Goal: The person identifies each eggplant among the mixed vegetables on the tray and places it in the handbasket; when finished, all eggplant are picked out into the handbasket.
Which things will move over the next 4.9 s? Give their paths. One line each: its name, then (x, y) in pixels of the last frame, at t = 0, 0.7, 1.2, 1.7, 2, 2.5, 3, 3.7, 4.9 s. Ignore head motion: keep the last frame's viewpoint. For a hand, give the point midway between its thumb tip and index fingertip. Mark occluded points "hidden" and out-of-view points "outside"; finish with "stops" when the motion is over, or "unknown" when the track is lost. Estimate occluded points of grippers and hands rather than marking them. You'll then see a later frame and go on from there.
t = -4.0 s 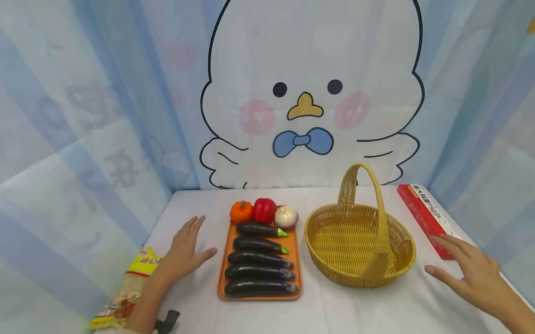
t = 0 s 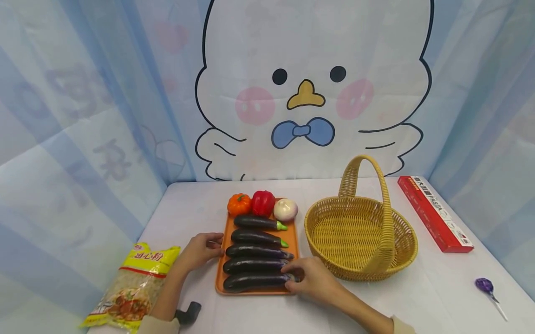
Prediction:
long dark purple eggplant: (259, 282) (268, 273) (271, 273) (307, 264) (339, 255) (400, 247) (456, 221) (477, 202) (366, 198)
right hand: (285, 277) (291, 267) (300, 266) (342, 255) (382, 250) (448, 243) (506, 221) (519, 205) (393, 196)

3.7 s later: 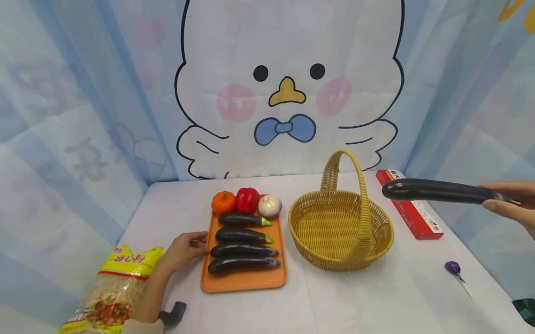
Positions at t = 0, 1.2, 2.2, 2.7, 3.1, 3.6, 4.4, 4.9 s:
long dark purple eggplant: (444, 191) (346, 191) (328, 201) (327, 208) (324, 211) (323, 213) (322, 216) (322, 217)
right hand: (479, 192) (371, 188) (349, 196) (346, 200) (344, 203) (342, 206) (340, 213) (340, 212)

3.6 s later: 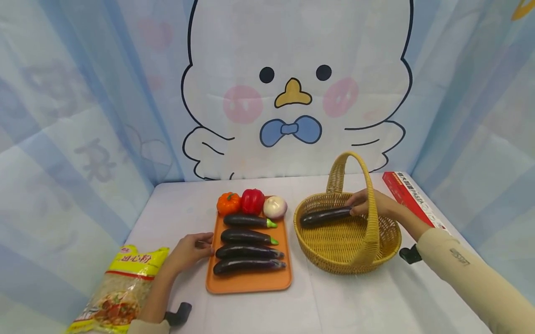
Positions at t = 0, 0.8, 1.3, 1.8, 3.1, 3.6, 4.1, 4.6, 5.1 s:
right hand: (348, 209) (346, 215) (345, 215) (348, 207) (412, 192) (354, 235) (280, 260) (270, 265) (269, 264)

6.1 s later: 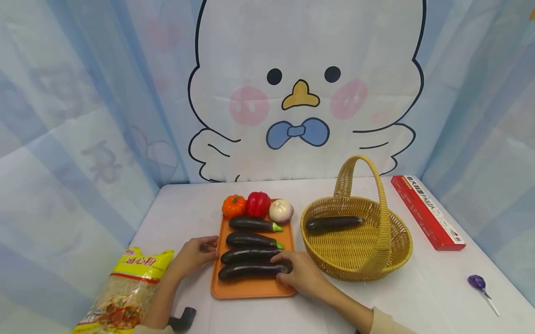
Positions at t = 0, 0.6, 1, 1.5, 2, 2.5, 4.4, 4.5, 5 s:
long dark purple eggplant: (254, 271) (254, 269) (258, 266) (265, 265) (284, 253) (325, 223) hidden hidden (385, 187)
right hand: (276, 267) (274, 266) (276, 263) (286, 261) (314, 249) (360, 223) unknown

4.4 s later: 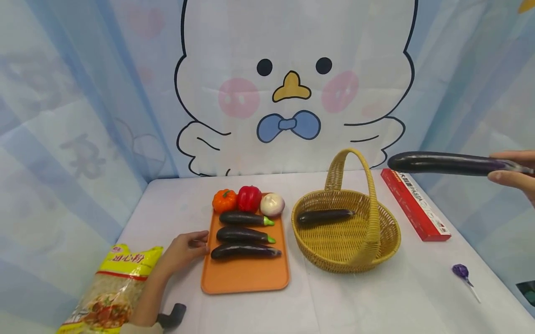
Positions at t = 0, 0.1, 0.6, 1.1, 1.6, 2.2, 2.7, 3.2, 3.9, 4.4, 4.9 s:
long dark purple eggplant: hidden hidden (378, 180) (343, 196) (330, 208) (327, 216) (319, 221) (317, 226) stops

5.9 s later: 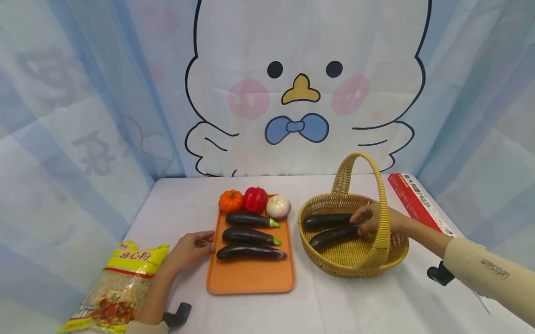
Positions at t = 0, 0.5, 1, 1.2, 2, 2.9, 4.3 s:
right hand: (354, 225) (376, 197) (406, 196) (409, 197) (313, 243) (268, 252) (270, 250)

